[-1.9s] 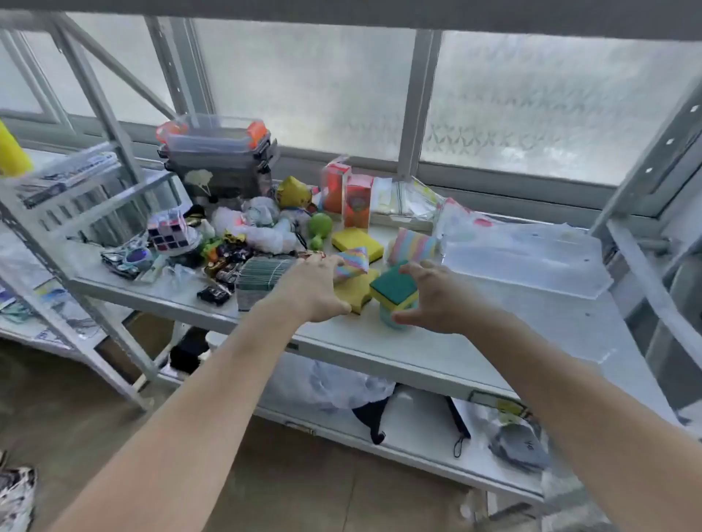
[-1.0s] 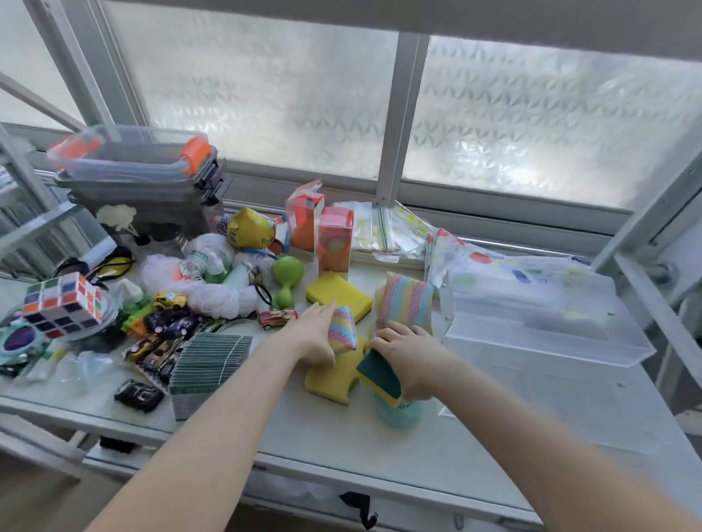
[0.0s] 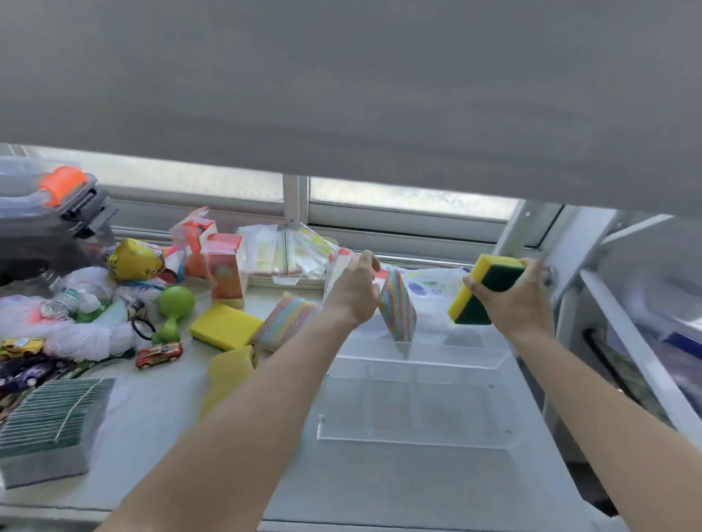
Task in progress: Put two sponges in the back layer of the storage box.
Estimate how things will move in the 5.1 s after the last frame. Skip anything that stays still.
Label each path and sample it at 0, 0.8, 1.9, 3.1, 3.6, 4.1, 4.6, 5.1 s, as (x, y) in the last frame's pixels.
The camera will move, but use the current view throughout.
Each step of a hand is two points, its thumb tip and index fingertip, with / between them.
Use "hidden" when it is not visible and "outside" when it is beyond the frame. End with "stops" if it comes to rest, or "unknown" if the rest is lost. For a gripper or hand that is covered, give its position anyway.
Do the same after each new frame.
rainbow striped sponge: (397, 306) (370, 310) (357, 309) (357, 309) hidden hidden hidden hidden
green and yellow scouring sponge: (486, 290) (461, 305) stops
rainbow striped sponge: (285, 322) (285, 322) (287, 313) (389, 273) (372, 294) (366, 305) stops
wavy yellow sponge: (227, 376) (227, 376) (240, 380) (360, 368) (356, 373) (341, 383) (332, 389) (332, 389)
left hand: (371, 282)/(377, 273) (360, 272)/(358, 261) (256, 387)/(220, 345) (383, 375)/(339, 330) (361, 350)/(329, 328) (341, 351)/(324, 339) (280, 338)/(258, 323) (293, 418)/(260, 372)
right hand: (466, 276)/(517, 262) (442, 289)/(489, 275) (257, 315)/(301, 290) (351, 286)/(423, 248) (341, 310)/(411, 263) (342, 313)/(402, 271) (300, 264)/(328, 228) (261, 318)/(271, 312)

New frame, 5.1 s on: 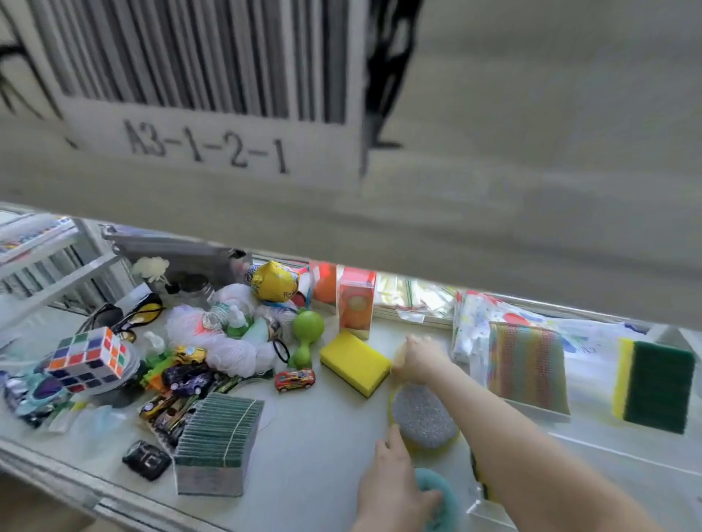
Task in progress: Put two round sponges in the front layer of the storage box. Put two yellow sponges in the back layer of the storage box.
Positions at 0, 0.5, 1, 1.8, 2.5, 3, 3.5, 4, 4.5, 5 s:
teal round scrubber: (433, 501) (450, 429) (608, 459) (557, 476) stops
beige round scrubber: (408, 356) (472, 304) (687, 414) (638, 489) stops
round yellow and silver sponge: (423, 416) (423, 416) (423, 416) (423, 416) (416, 418) (388, 369) outside outside (693, 503) outside
yellow rectangular sponge: (355, 363) (355, 363) (355, 363) (355, 363) (364, 365) (371, 326) (652, 353) (660, 377) (653, 397) (645, 395)
left hand: (442, 486)/(397, 419) (444, 401)/(433, 406) (596, 423)/(577, 406) (520, 400)/(508, 382) (346, 387)/(364, 339) (378, 342)/(354, 309) outside/(620, 297) (686, 368)/(663, 329) (680, 392)/(652, 345) (669, 375)/(634, 322)
right hand: (400, 359)/(404, 352) (460, 308)/(472, 294) (679, 415)/(691, 407) (565, 407)/(573, 387) (414, 439)/(416, 383) (366, 396)/(401, 345) outside outside outside outside

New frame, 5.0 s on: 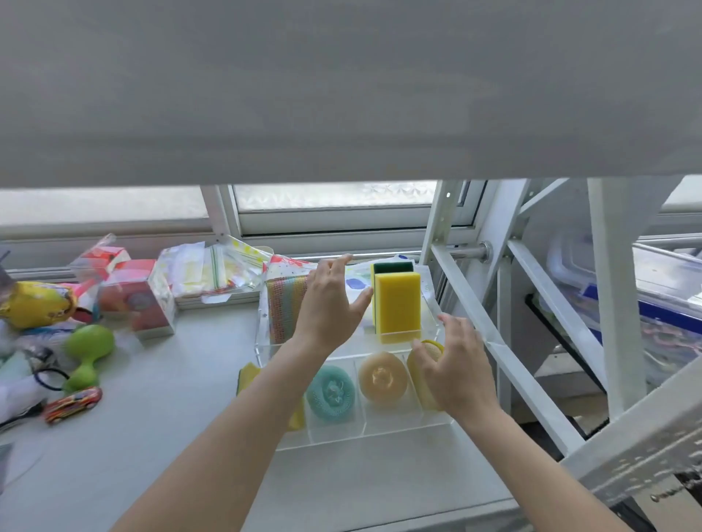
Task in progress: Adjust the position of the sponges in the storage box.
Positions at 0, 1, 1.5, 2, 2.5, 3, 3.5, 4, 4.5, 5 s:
rainbow striped sponge: (287, 309) (287, 309) (301, 312) (302, 312) (295, 298) (298, 309) (298, 314) stops
left hand: (369, 285)/(348, 251) (256, 325)/(240, 292) (299, 301)/(290, 259) (298, 310)/(288, 269) (279, 289)/(293, 254) (284, 310)/(290, 263) (291, 302)/(288, 253) (289, 314)/(288, 263) (373, 368)/(375, 326) (386, 378)/(396, 349)
right hand: (415, 336)/(439, 308) (360, 301)/(372, 275) (382, 286)/(388, 253) (386, 305)/(383, 265) (381, 299)/(388, 249) (391, 308)/(397, 254) (390, 311)/(395, 246) (389, 315)/(390, 251) (416, 353)/(429, 316) (422, 374)/(431, 331)

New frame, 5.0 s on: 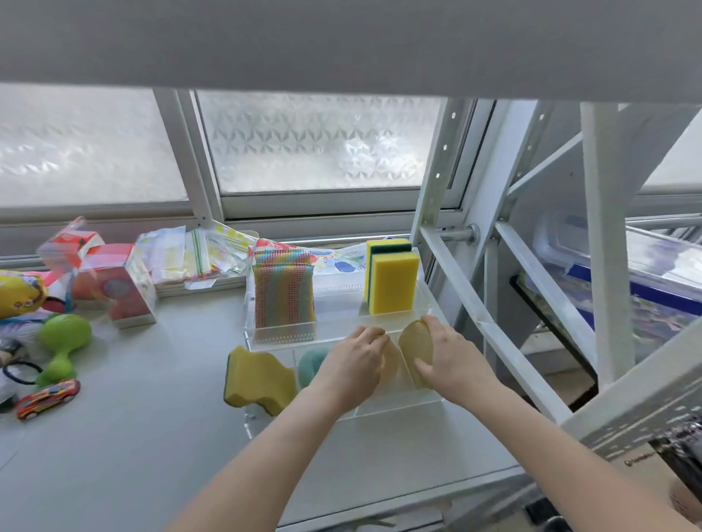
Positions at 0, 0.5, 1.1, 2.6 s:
teal round scrubber: (313, 369) (313, 369) (313, 369) (303, 381)
beige round scrubber: (386, 363) (384, 367) (356, 373) (356, 373)
left hand: (379, 359)/(389, 330) (377, 359)/(378, 346) (316, 341)/(309, 315) (269, 394)/(255, 335)
right hand: (415, 354)/(423, 312) (421, 349)/(425, 312) (338, 337)/(344, 307) (298, 393)/(302, 348)

